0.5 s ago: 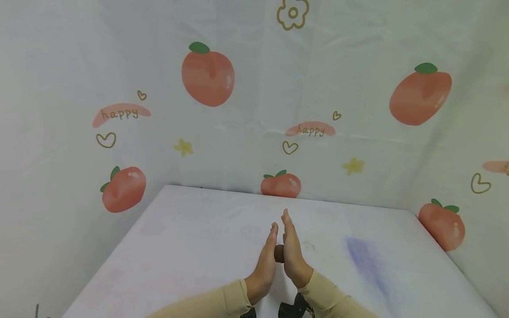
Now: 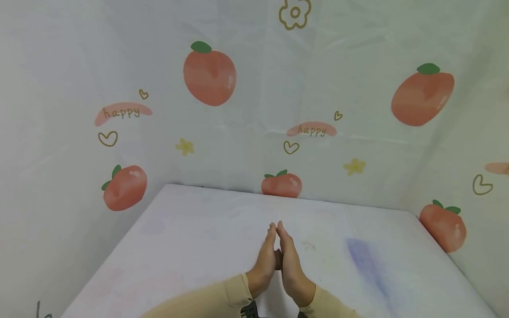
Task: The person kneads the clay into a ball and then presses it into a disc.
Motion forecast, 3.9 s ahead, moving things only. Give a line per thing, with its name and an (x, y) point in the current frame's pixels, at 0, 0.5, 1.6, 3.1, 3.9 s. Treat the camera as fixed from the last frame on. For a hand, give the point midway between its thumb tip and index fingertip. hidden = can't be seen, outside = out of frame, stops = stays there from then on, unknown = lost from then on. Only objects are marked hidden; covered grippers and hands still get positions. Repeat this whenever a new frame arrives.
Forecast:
left hand: (269, 225) (265, 221) (269, 225) (277, 232) (276, 236)
right hand: (279, 225) (277, 226) (276, 226) (286, 213) (288, 216)

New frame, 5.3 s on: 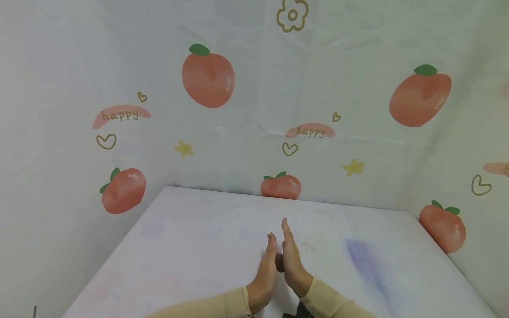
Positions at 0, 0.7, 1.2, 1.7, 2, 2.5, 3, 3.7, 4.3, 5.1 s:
left hand: (268, 233) (262, 227) (268, 227) (273, 233) (273, 228) (263, 221) (267, 225) (262, 217) (272, 230) (260, 218)

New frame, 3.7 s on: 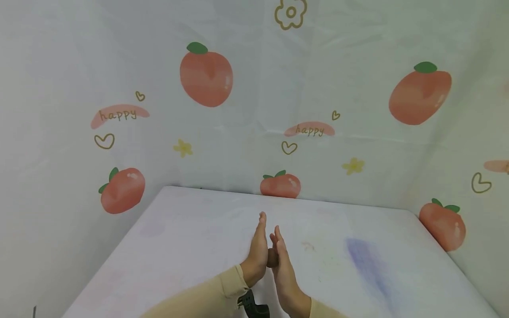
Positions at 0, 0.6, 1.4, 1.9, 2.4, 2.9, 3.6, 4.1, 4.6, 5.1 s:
left hand: (261, 217) (271, 229) (259, 218) (259, 221) (268, 229) (259, 219) (257, 215) unknown
right hand: (276, 231) (284, 220) (276, 229) (277, 228) (285, 215) (272, 226) unknown

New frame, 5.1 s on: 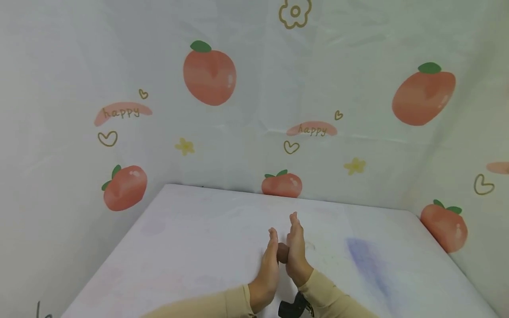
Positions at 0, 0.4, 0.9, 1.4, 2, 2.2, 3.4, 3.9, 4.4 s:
brown clay ball: (282, 253) (270, 248) (279, 253) (279, 254) (278, 253) (278, 256) (286, 256) (286, 256) (280, 255)
left hand: (271, 230) (258, 215) (272, 226) (271, 226) (268, 222) (271, 228) (276, 233) (276, 242) (271, 228)
right hand: (292, 217) (275, 228) (288, 217) (287, 221) (282, 221) (287, 217) (297, 213) (301, 210) (287, 220)

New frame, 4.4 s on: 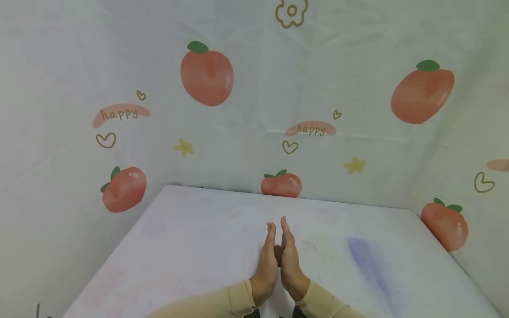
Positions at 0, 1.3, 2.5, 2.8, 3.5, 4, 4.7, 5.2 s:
left hand: (270, 228) (268, 227) (268, 223) (265, 226) (264, 229) (264, 226) (257, 222) (268, 232)
right hand: (286, 220) (282, 218) (281, 224) (279, 222) (283, 218) (279, 223) (275, 227) (287, 218)

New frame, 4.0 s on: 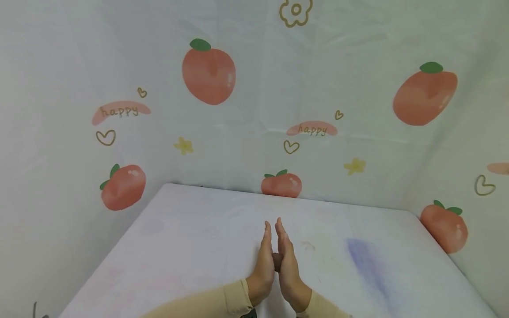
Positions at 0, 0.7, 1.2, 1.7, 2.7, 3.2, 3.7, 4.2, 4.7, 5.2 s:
left hand: (265, 226) (258, 223) (269, 233) (272, 224) (276, 239) (265, 221) (274, 234) (272, 231) (265, 221) (273, 232)
right hand: (280, 224) (276, 227) (289, 218) (285, 226) (292, 223) (281, 230) (295, 222) (296, 220) (286, 229) (297, 208)

